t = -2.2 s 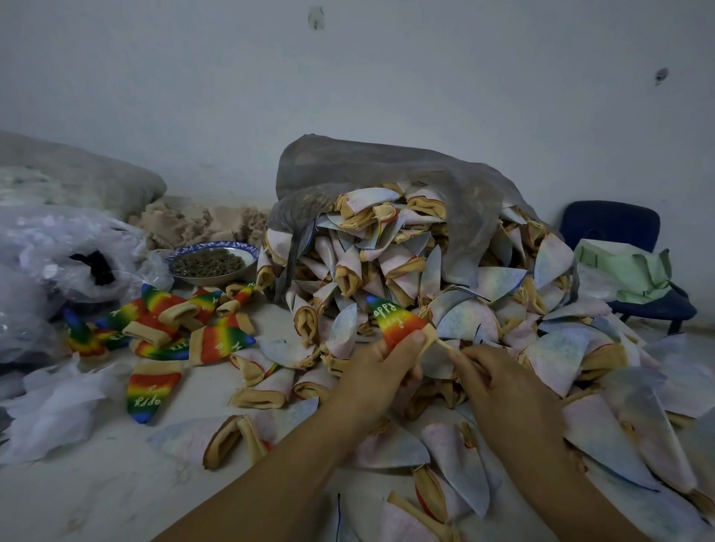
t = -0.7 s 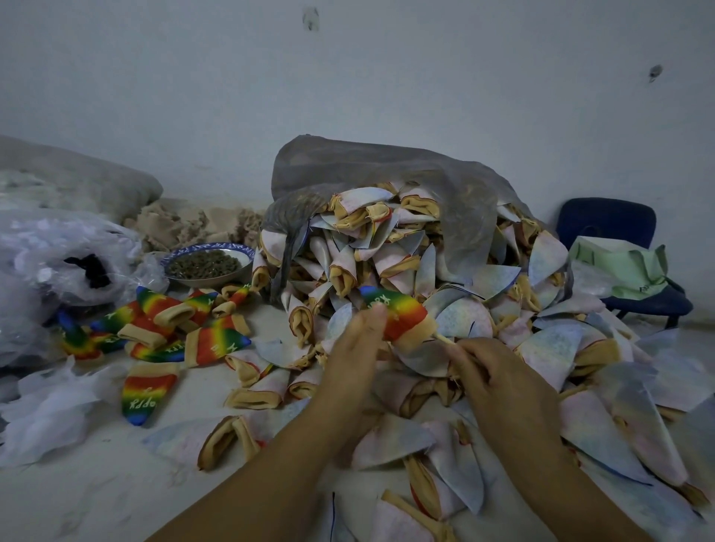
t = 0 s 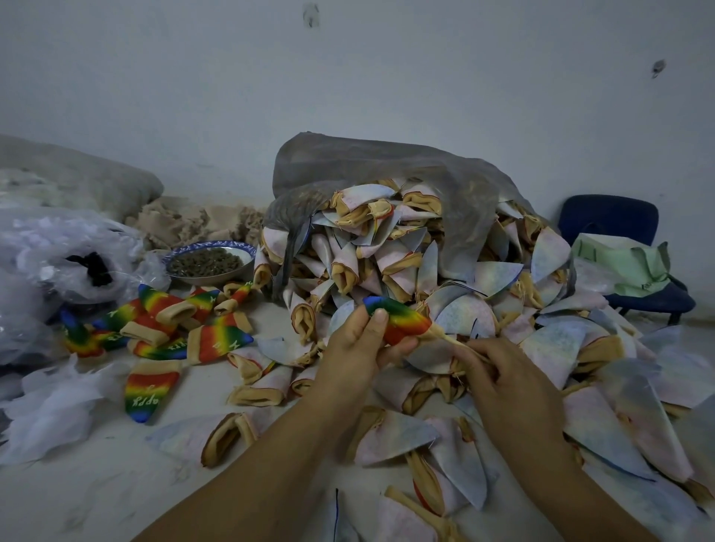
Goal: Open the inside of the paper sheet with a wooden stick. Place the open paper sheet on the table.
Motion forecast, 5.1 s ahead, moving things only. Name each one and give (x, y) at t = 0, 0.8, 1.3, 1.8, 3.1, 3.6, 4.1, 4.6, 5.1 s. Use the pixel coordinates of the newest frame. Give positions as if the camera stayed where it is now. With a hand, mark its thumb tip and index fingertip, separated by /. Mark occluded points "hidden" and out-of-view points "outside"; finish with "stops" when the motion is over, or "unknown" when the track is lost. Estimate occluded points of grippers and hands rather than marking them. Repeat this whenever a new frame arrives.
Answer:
rainbow cone-shaped sheet: (400, 320) (400, 322) (402, 325) (399, 328) (408, 323) (405, 317) (216, 314) stops
wooden stick: (456, 343) (456, 347) (452, 345) (449, 343) (453, 343) (450, 336) (437, 308) (432, 309) (438, 296)
folded pastel and rainbow sheet: (430, 356) (430, 356) (430, 356) (430, 356) (430, 356) (430, 356) (430, 356) (440, 356) (429, 339)
left hand: (380, 310)/(395, 305) (372, 297)/(396, 292) (389, 307)/(404, 310) (386, 306)/(399, 315) (391, 316)/(405, 309) (398, 324)/(407, 331) (402, 338)/(411, 334) (429, 369)/(433, 341) (406, 341)/(422, 323)

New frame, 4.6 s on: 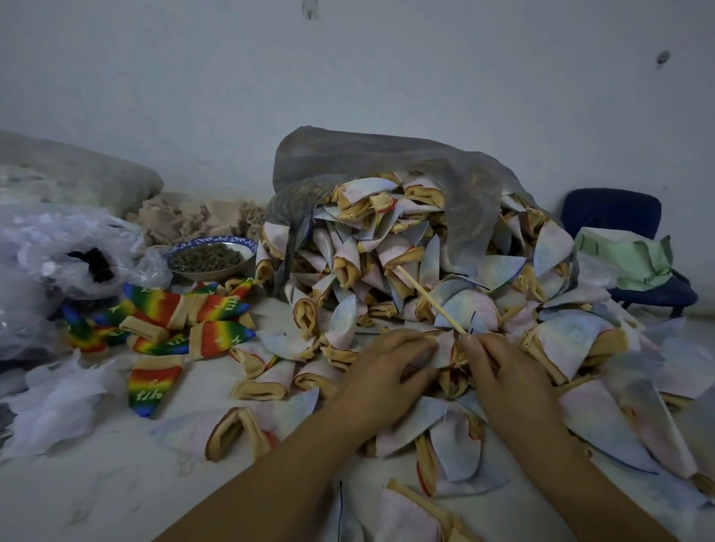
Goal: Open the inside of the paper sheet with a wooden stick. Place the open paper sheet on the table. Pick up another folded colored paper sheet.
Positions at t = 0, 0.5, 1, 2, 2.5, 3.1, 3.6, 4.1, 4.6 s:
wooden stick: (435, 303) (440, 290) (467, 282) (466, 286) (457, 286) (473, 286) (493, 304) (449, 289) (478, 281)
folded pastel and rainbow sheet: (442, 350) (432, 332) (458, 331) (439, 348) (433, 348) (441, 351) (447, 345) (432, 338) (444, 335)
left hand: (431, 363)/(435, 334) (408, 335)/(424, 316) (437, 334)/(454, 330) (423, 334)/(428, 338) (417, 324)/(438, 327) (417, 309)/(429, 311) (459, 356)/(462, 310) (448, 333)/(440, 298) (443, 332)/(446, 302)
right hand: (467, 340)/(464, 355) (471, 333)/(455, 343) (465, 327)/(459, 343) (449, 335)/(440, 329) (453, 332)/(444, 344) (460, 328)/(450, 350) (465, 321)/(454, 351) (454, 338)/(438, 320) (457, 335)/(452, 330)

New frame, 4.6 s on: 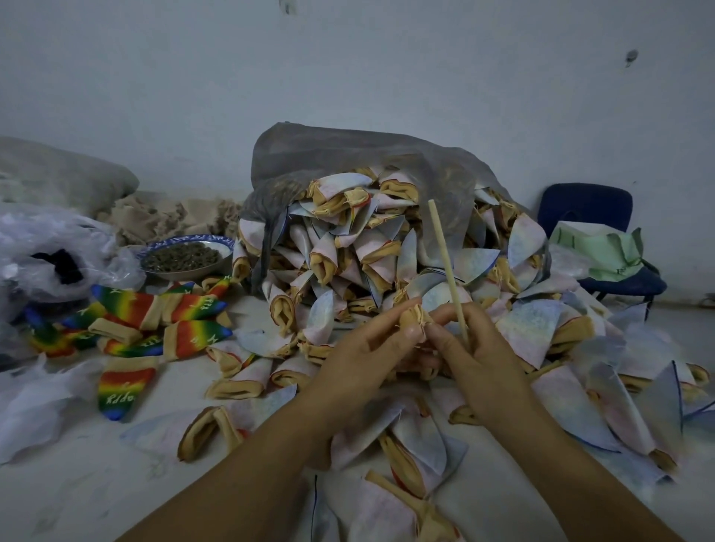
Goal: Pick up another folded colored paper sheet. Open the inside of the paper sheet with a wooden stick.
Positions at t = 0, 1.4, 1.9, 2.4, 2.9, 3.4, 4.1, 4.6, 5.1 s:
wooden stick: (449, 273) (419, 300) (402, 305) (448, 272) (401, 312) (466, 271) (415, 293) (433, 285) (437, 308)
folded pastel and rainbow sheet: (416, 326) (423, 338) (409, 339) (421, 342) (410, 340) (427, 329) (395, 327) (397, 328) (408, 317)
left hand: (416, 324)/(420, 294) (422, 330)/(418, 336) (418, 342)/(403, 348) (411, 328)/(404, 326) (406, 332)/(404, 334) (390, 299)/(398, 301) (396, 307)/(435, 320) (407, 328)/(405, 314) (408, 306)/(421, 297)
right hand: (429, 326)/(426, 322) (427, 331)/(431, 336) (416, 336)/(419, 335) (438, 324)/(417, 330) (413, 340)/(411, 337) (428, 322)/(450, 338) (397, 343)/(392, 343) (407, 340)/(403, 349) (411, 334)/(410, 357)

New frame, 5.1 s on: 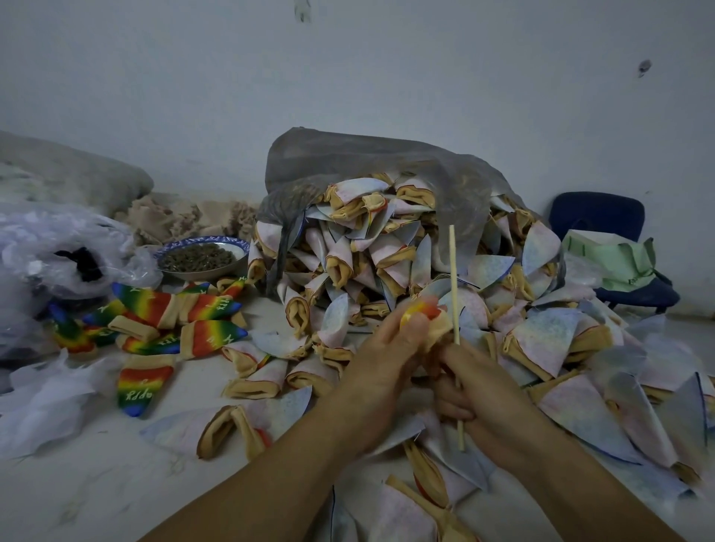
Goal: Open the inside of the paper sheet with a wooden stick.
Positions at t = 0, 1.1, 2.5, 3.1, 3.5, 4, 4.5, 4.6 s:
wooden stick: (456, 313) (395, 353) (394, 347) (391, 349) (397, 345) stops
folded pastel and rainbow sheet: (427, 322) (358, 330) (353, 321) (353, 321) (350, 316) (368, 318) (355, 318) (356, 318)
left hand: (429, 310)/(439, 302) (359, 298)/(371, 307) (358, 295)/(380, 296) (365, 298)/(368, 328) (377, 299)/(387, 320) (351, 287)/(382, 300) (374, 298)/(387, 328) (376, 297)/(396, 326)
right hand: (428, 339)/(428, 361) (424, 367)/(443, 393) (419, 365)/(436, 392) (411, 365)/(410, 389) (422, 363)/(425, 389) (428, 363)/(432, 384) (415, 364)/(412, 390) (417, 363)/(413, 388)

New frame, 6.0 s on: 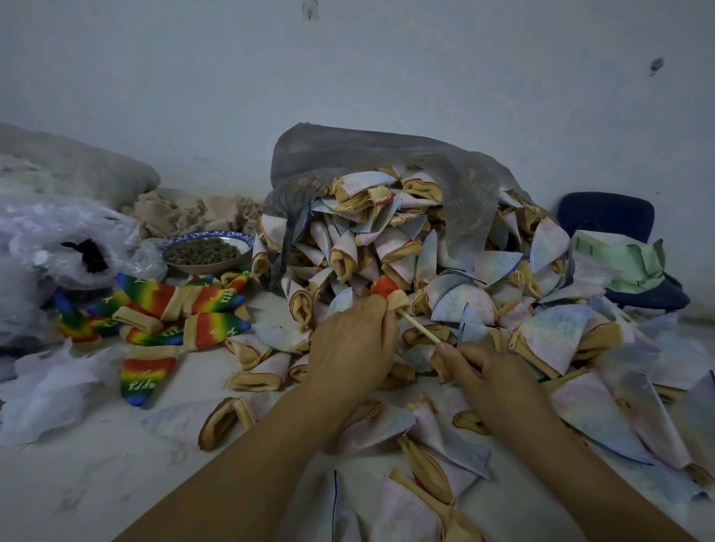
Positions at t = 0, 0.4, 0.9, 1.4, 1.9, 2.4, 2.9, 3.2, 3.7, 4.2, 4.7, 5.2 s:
folded pastel and rainbow sheet: (389, 294) (392, 293) (395, 291) (400, 294) (381, 296) (379, 310) (378, 303) (384, 302) (389, 308) (392, 306) (389, 308) (387, 294)
left hand: (387, 303)/(381, 321) (413, 320)/(400, 338) (399, 318)/(385, 331) (384, 278)/(382, 252) (372, 273)/(375, 262) (378, 281)/(386, 282) (371, 275)/(399, 294) (383, 281)/(417, 313) (405, 294)/(423, 315) (382, 283)/(402, 286) (387, 287)/(396, 314) (375, 283)/(399, 310)
right hand: (445, 349)/(452, 381) (444, 348)/(438, 376) (446, 343)/(443, 375) (444, 345)/(443, 379) (447, 346)/(446, 381) (441, 353)/(441, 387) (430, 353)/(435, 389) (433, 353)/(428, 391) (434, 350)/(433, 380) (443, 348)/(437, 373) (440, 350)/(439, 379) (451, 345)/(451, 377)

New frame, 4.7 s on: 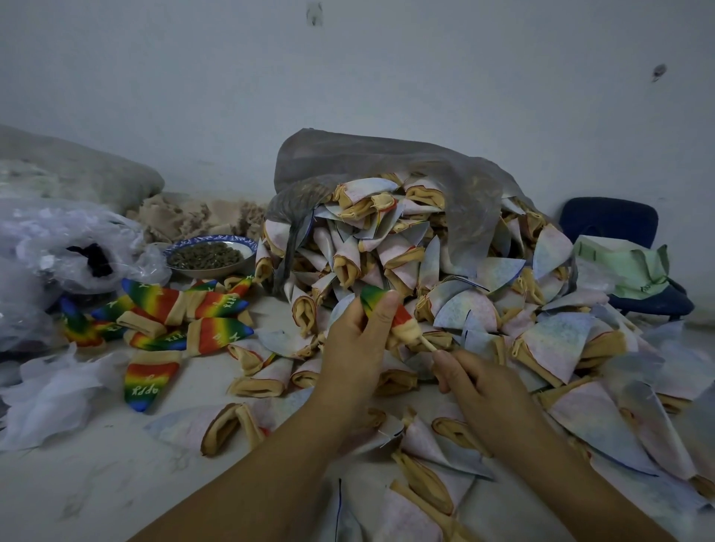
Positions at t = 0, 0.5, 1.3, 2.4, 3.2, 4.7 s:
wooden stick: (430, 345) (433, 332) (428, 336) (436, 341) (435, 339) (454, 348)
folded pastel and rainbow sheet: (392, 315) (390, 300) (396, 306) (400, 311) (398, 313) (401, 338)
left hand: (391, 294)/(399, 321) (379, 290)/(402, 317) (384, 297)/(403, 332) (376, 273)/(397, 285) (380, 285)/(408, 330) (418, 324)/(425, 328)
right hand: (443, 358)/(442, 386) (454, 352)/(454, 384) (439, 349)/(439, 380) (448, 355)/(451, 383) (447, 353)/(448, 388) (458, 359)/(469, 375)

